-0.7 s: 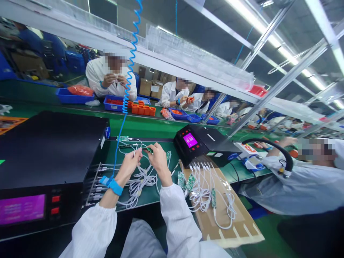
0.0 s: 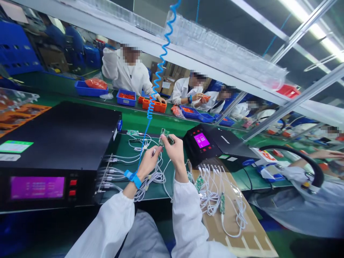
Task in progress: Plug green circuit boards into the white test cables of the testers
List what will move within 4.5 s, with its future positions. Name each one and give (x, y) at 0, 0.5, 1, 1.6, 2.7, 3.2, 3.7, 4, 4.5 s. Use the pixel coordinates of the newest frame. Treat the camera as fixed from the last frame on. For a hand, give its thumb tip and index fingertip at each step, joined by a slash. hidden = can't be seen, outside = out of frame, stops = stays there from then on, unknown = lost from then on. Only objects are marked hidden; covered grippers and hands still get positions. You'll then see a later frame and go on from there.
stack of green circuit boards: (168, 137) (161, 131) (133, 134) (140, 138) (154, 126) (148, 124) (144, 123) (133, 131) (144, 139)
left hand: (163, 146)/(160, 155) (145, 141)/(146, 149) (140, 145)/(138, 148) (132, 141)/(137, 143) (144, 139)/(146, 140) (141, 147)/(145, 152) (137, 147)/(138, 147) (135, 146)/(136, 146) (131, 141)/(136, 145)
right hand: (161, 134)/(163, 143) (162, 123)/(163, 126) (133, 139)/(133, 133) (137, 140)/(133, 136) (147, 125)/(150, 128) unknown

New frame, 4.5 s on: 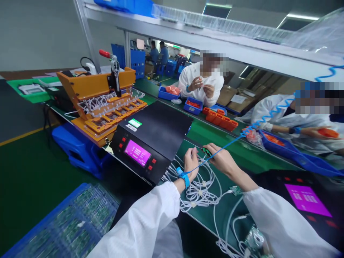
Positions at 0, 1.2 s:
stack of green circuit boards: (207, 152) (215, 137)
left hand: (194, 148)/(198, 154) (205, 158)/(204, 164)
right hand: (209, 155)/(200, 149) (213, 129)/(216, 138)

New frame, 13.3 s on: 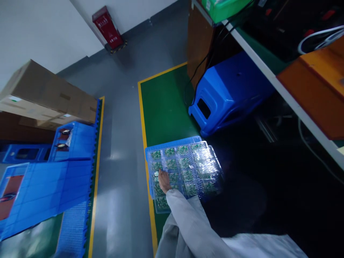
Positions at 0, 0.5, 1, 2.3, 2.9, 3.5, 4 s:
right hand: (161, 177)/(159, 171) (156, 173)/(160, 175) outside unknown

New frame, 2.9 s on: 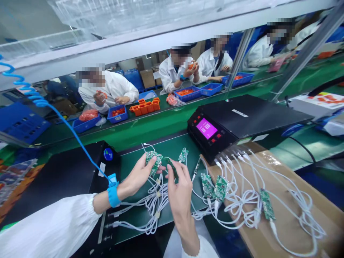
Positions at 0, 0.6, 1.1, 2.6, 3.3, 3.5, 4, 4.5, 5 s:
handful of green circuit boards: (154, 161) (143, 156) (126, 143) (132, 149) (131, 151) (131, 150) (129, 146) (129, 145) (129, 148)
left hand: (161, 156)/(160, 159) (151, 151)/(150, 154) (132, 143)/(129, 143) (133, 156)/(134, 150) (133, 158)/(134, 152) (133, 158)/(134, 150) (134, 156)/(133, 147) (131, 153)/(130, 144) (130, 156)/(129, 147)
right hand: (171, 167)/(167, 160) (150, 158)/(148, 150) (142, 153)/(145, 147) (137, 151)/(140, 152) (137, 155)/(140, 156) (136, 155)/(139, 156) (137, 153)/(140, 155) (142, 156)/(141, 158) (130, 165)/(132, 167)

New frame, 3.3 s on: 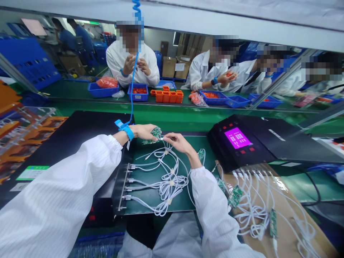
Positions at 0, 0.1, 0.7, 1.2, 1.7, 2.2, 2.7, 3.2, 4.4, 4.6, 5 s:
handful of green circuit boards: (156, 133) (156, 132) (157, 127) (153, 126) (152, 129) (151, 134) stops
bundle of white test cables: (170, 182) (170, 182) (170, 182) (169, 183) (169, 183) (167, 184) (165, 185) stops
left hand: (158, 141)/(157, 135) (158, 141)/(157, 133) (160, 139)/(159, 130) (155, 135)/(154, 126) (153, 137)/(151, 128) (153, 138)/(147, 134) (153, 139)/(149, 135) stops
right hand: (163, 138)/(162, 141) (163, 138)/(162, 141) (163, 137)/(163, 140) (161, 141)/(159, 143) (152, 147)/(152, 149) (155, 144)/(151, 144) (150, 147)/(147, 146) stops

